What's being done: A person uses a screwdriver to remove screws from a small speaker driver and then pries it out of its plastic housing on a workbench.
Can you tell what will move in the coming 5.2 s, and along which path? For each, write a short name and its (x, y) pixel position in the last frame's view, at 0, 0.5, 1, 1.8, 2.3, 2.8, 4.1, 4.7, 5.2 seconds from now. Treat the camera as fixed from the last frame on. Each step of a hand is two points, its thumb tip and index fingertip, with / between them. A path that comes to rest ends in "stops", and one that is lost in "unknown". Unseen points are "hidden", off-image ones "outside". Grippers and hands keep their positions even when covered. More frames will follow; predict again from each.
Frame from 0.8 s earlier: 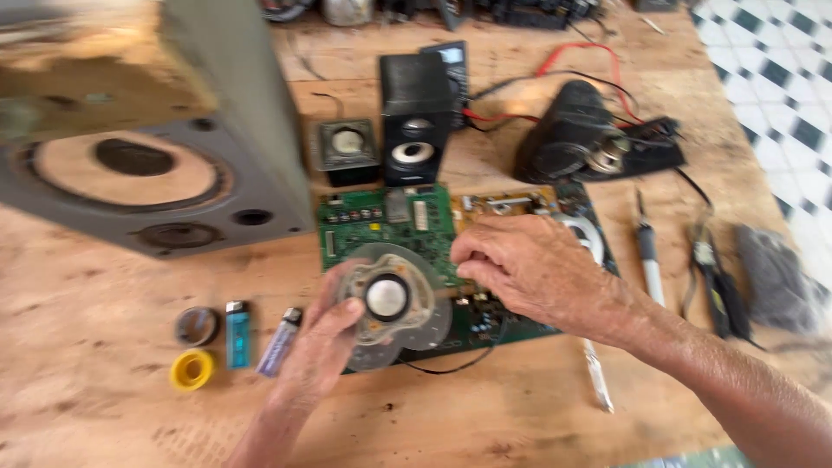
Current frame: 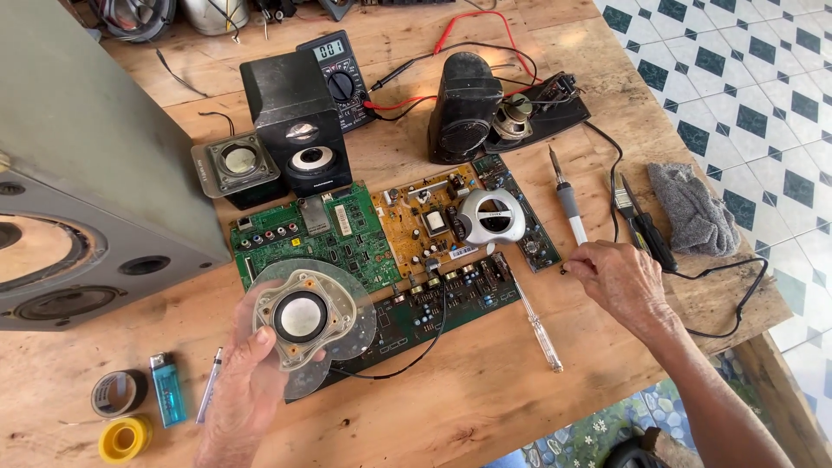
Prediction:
small dark screw: hidden hidden (538, 285) (538, 285) (538, 285) (538, 285) (564, 273) hidden hidden
right hand: (572, 265)/(575, 267) (574, 265)/(576, 268) (391, 275)/(395, 271) (305, 290)/(303, 279) (311, 293)/(303, 283) (324, 290)/(306, 288) (572, 269)/(570, 266) (458, 287)/(454, 289) (314, 318)/(321, 328)

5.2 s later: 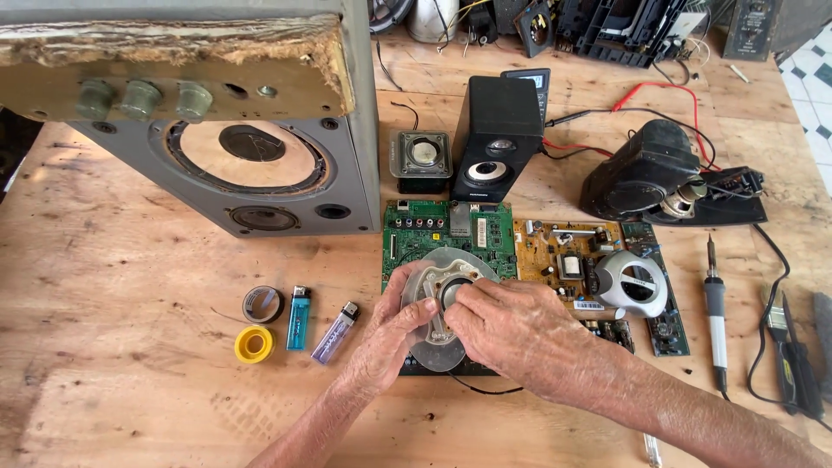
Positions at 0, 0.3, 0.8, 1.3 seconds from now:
right hand: (465, 311)/(472, 323) (438, 330)/(440, 318) (456, 334)/(438, 308) (449, 313)/(450, 316)

